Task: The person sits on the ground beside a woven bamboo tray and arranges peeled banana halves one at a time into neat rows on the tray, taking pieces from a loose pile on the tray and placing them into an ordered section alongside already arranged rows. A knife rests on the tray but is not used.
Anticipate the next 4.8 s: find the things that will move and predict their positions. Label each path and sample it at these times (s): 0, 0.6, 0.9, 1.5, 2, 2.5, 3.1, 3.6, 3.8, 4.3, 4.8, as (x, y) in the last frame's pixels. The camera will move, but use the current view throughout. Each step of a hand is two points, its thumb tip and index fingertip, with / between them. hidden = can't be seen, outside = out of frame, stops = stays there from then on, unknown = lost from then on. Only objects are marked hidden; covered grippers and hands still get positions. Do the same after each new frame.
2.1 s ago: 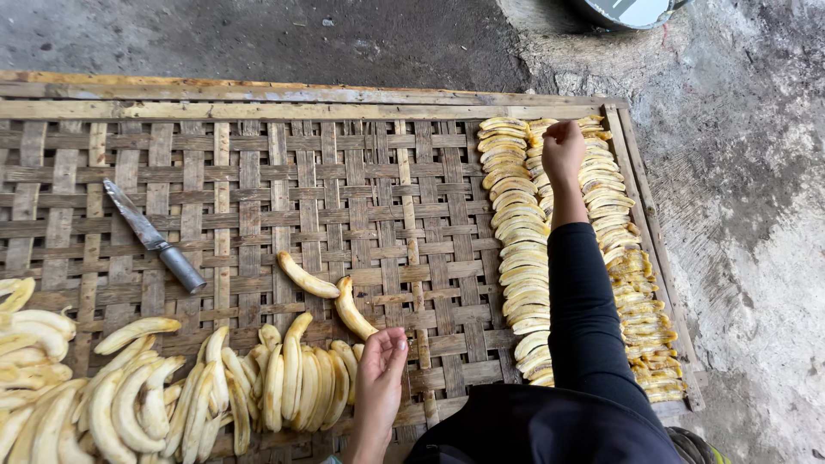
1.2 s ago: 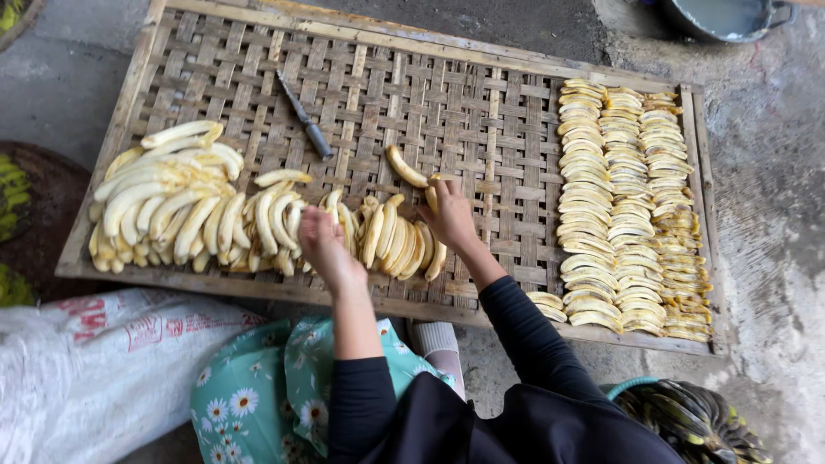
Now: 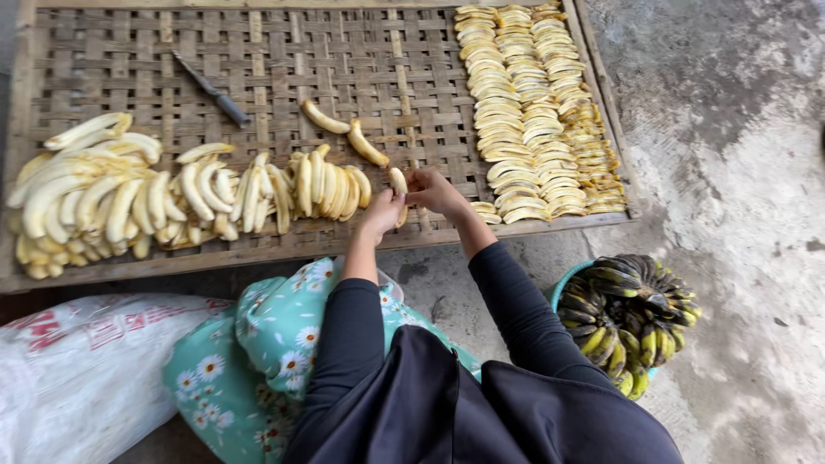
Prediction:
peeled banana half: (400, 187) (469, 180) (451, 196) (472, 211) (472, 203) stops
peeled banana half: (397, 187) (451, 192) (420, 180) (445, 196) (457, 176) (470, 194) stops
peeled banana half: hidden hidden hidden hidden hidden (363, 191) (371, 192) (395, 188) (437, 177) (467, 182) (467, 182)
left hand: (410, 184)/(412, 188) (457, 196)/(455, 187) (436, 186)/(429, 187) (462, 202)/(442, 202) (451, 184)/(449, 173) (302, 190)/(295, 185) (314, 179)/(303, 174) (325, 173)/(310, 167) (331, 170)/(322, 165) (281, 188)/(267, 183) (278, 181)/(265, 177)
right hand: (397, 198)/(393, 185) (459, 190)/(457, 185) (460, 191)/(457, 190) (471, 202)/(468, 196) (458, 175)/(454, 170) (377, 193)/(378, 172) (364, 181)/(359, 161) (384, 177)/(386, 172) (440, 171)/(438, 161) (428, 168)/(429, 165) (333, 186)/(346, 194)

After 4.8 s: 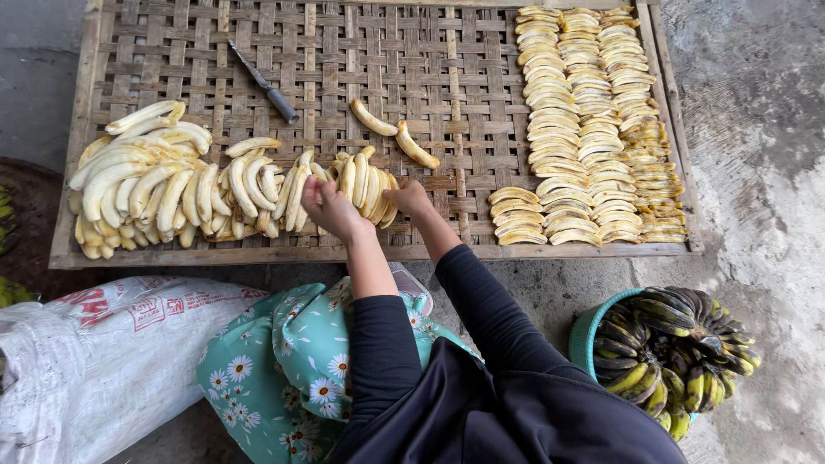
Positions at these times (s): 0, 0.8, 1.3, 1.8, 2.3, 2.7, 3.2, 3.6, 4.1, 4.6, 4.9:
peeled banana half: (391, 200) (447, 199) (502, 184) (510, 182) (510, 182) (510, 182) (510, 182) (510, 182) (510, 182) (510, 182) hidden
peeled banana half: (387, 200) (438, 195) (442, 189) (470, 192) (502, 172) (508, 174) (508, 174) (508, 174) (508, 174) (508, 174) hidden
peeled banana half: hidden hidden hidden hidden hidden hidden hidden hidden (396, 181) (436, 196) (475, 150)
peeled banana half: hidden hidden hidden hidden hidden hidden hidden hidden (377, 165) (414, 178) (412, 183)
left hand: (323, 180)/(311, 174) (444, 178)/(449, 182) (459, 185)/(452, 177) (475, 196)/(463, 172) (481, 207)/(477, 179) (429, 173)/(418, 152) (365, 175)/(353, 158) (376, 165)/(347, 164) (389, 164)/(356, 167) (437, 158)/(432, 148) (433, 158)/(421, 153)
right hand: (376, 187)/(388, 195) (445, 205)/(441, 188) (494, 176)/(489, 171) (496, 173)/(494, 165) (508, 164)/(500, 158) (438, 165)/(438, 159) (364, 180)/(382, 180) (363, 163)/(371, 164) (376, 183)/(376, 166) (428, 185)/(427, 160) (469, 156)/(462, 145)

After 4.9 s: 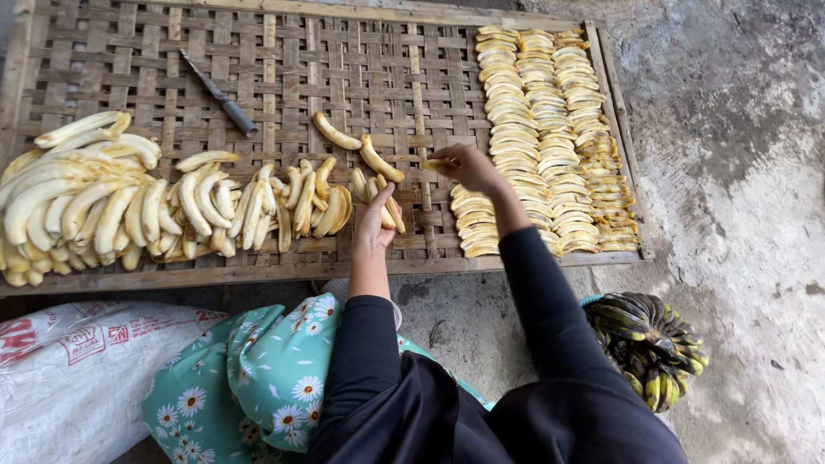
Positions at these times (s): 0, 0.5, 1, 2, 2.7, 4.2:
peeled banana half: (438, 164) (462, 181) (470, 176) (470, 176) hidden hidden
peeled banana half: (392, 206) (418, 196) (420, 187) (459, 171) (462, 170) hidden
peeled banana half: (388, 206) (413, 195) (412, 201) (407, 184) (445, 153) (468, 153)
peeled banana half: (376, 197) (399, 188) (400, 174) (401, 181) (404, 189) (408, 169)
peeled banana half: (360, 184) (384, 169) (387, 164) (384, 162) (383, 173) (392, 172)
left hand: (396, 172)/(385, 167) (415, 177)/(406, 163) (417, 179)/(400, 171) (393, 165)/(399, 161) (417, 174)/(396, 171) (410, 170)/(406, 168)
right hand: (433, 170)/(425, 158) (446, 171)/(445, 167) (417, 201)/(424, 191) (462, 163)/(459, 155) (445, 148)/(437, 142) (421, 187)/(412, 165)

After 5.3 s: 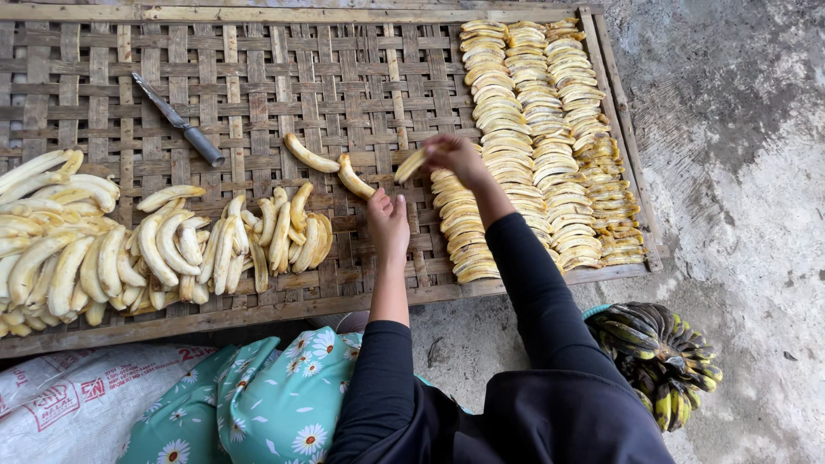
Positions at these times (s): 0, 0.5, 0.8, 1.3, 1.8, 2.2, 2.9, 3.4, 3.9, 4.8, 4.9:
peeled banana half: (411, 165) (443, 138) (452, 136) (452, 136) (452, 136) (452, 136) hidden hidden hidden hidden hidden
peeled banana half: hidden hidden hidden hidden hidden (362, 226) (441, 124) (446, 135) (446, 135) hidden hidden
peeled banana half: hidden hidden hidden hidden hidden (353, 216) (383, 194) (396, 193) (430, 123) (453, 115) (453, 115)
peeled banana half: hidden hidden hidden hidden hidden (343, 201) (370, 199) (374, 200) (375, 197) (403, 131) (428, 111)
peeled banana half: hidden hidden hidden hidden hidden (339, 201) (365, 197) (371, 200) (367, 192) (357, 203) (364, 196)
left hand: (401, 188)/(380, 179) (393, 179)/(385, 173) (329, 167)/(328, 159) (262, 174)/(261, 163) (297, 182)/(290, 178) (356, 180)/(365, 183) (391, 194)/(388, 188) (395, 205)/(391, 197) (366, 193)/(375, 188) (374, 201)/(366, 195) (379, 204)/(370, 190)
right hand: (420, 143)/(414, 140) (447, 127)/(448, 117) (332, 208)/(329, 205) (296, 218)/(325, 207) (294, 200)/(308, 197) (344, 208)/(341, 172) (432, 112)/(430, 107) (426, 121)/(428, 114) (435, 105)/(431, 99) (411, 129)/(401, 122) (424, 101)/(418, 96)

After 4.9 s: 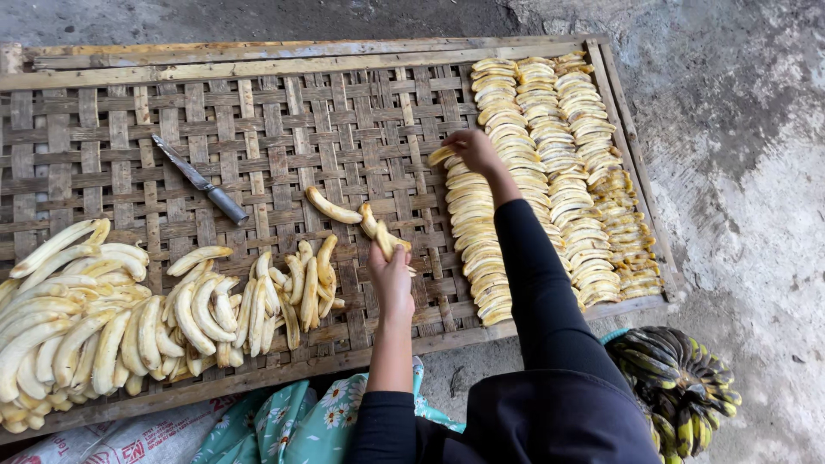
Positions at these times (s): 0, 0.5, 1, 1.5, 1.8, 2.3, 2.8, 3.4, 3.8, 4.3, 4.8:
peeled banana half: (443, 153) (461, 146) (461, 146) hidden hidden hidden hidden hidden hidden hidden hidden
peeled banana half: (385, 242) (407, 235) (457, 134) (460, 136) (460, 136) (460, 136) (460, 136) (460, 136) hidden hidden hidden
peeled banana half: hidden hidden hidden hidden hidden hidden (386, 233) (390, 198) (456, 123) (460, 128) (461, 129)
peeled banana half: hidden hidden hidden hidden hidden hidden (366, 231) (376, 237) (388, 195) (386, 197) (381, 196)
peeled banana half: hidden hidden hidden hidden hidden hidden (363, 235) (370, 237) (383, 194) stops
left hand: (399, 246)/(388, 231) (406, 245)/(385, 234) (402, 235)/(376, 226) (433, 225)/(410, 207) (403, 224)/(380, 206) (370, 222)/(351, 207) (375, 239)/(360, 237) (375, 205)/(370, 201) (401, 178)/(393, 174) (402, 189)/(392, 182) (398, 189)/(388, 183)
right hand: (438, 140)/(431, 136) (417, 215)/(399, 199) (464, 116)/(463, 111) (338, 252)/(338, 239) (329, 241)/(332, 227) (309, 247)/(314, 229) (373, 208)/(362, 203) (395, 199)/(394, 187) (446, 108)/(443, 104) (460, 127)/(471, 117) (465, 135)/(482, 113)

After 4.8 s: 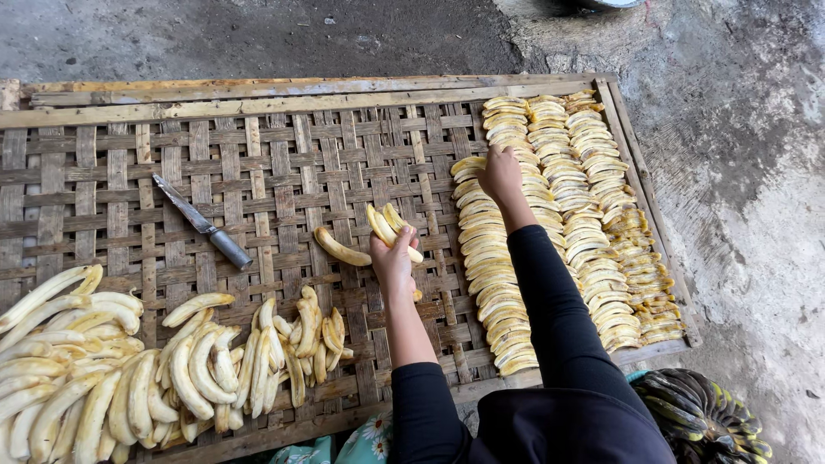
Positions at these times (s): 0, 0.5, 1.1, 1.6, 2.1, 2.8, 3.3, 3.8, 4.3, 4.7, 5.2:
peeled banana half: (394, 218) (397, 217) (398, 216) (409, 214) (486, 146) (472, 154) (472, 154) hidden hidden hidden hidden
peeled banana half: (389, 233) (392, 233) (393, 233) (400, 232) (392, 235) (406, 223) (400, 224) (466, 146) stops
peeled banana half: (384, 233) (386, 233) (387, 232) (391, 229) (386, 235) (396, 224) (385, 238) (393, 224) (413, 215) (458, 134) (446, 143)
left hand: (407, 226)/(396, 220) (411, 226)/(399, 220) (410, 227)/(399, 220) (417, 225)/(405, 216) (382, 222)/(389, 214) (407, 221)/(402, 210) (386, 235)/(392, 233) (397, 231)/(386, 216) (412, 228)/(390, 216) (399, 219)/(385, 209) (427, 195)/(409, 182)
right hand: (474, 169)/(490, 148) (486, 171)/(493, 152) (439, 145)/(442, 137) (427, 164)/(423, 161) (484, 135)/(483, 132) (428, 206)/(418, 186) (415, 230)/(401, 215) (468, 133)/(465, 128) (419, 210)/(411, 206) (473, 114)/(473, 111) (378, 259)/(379, 240)

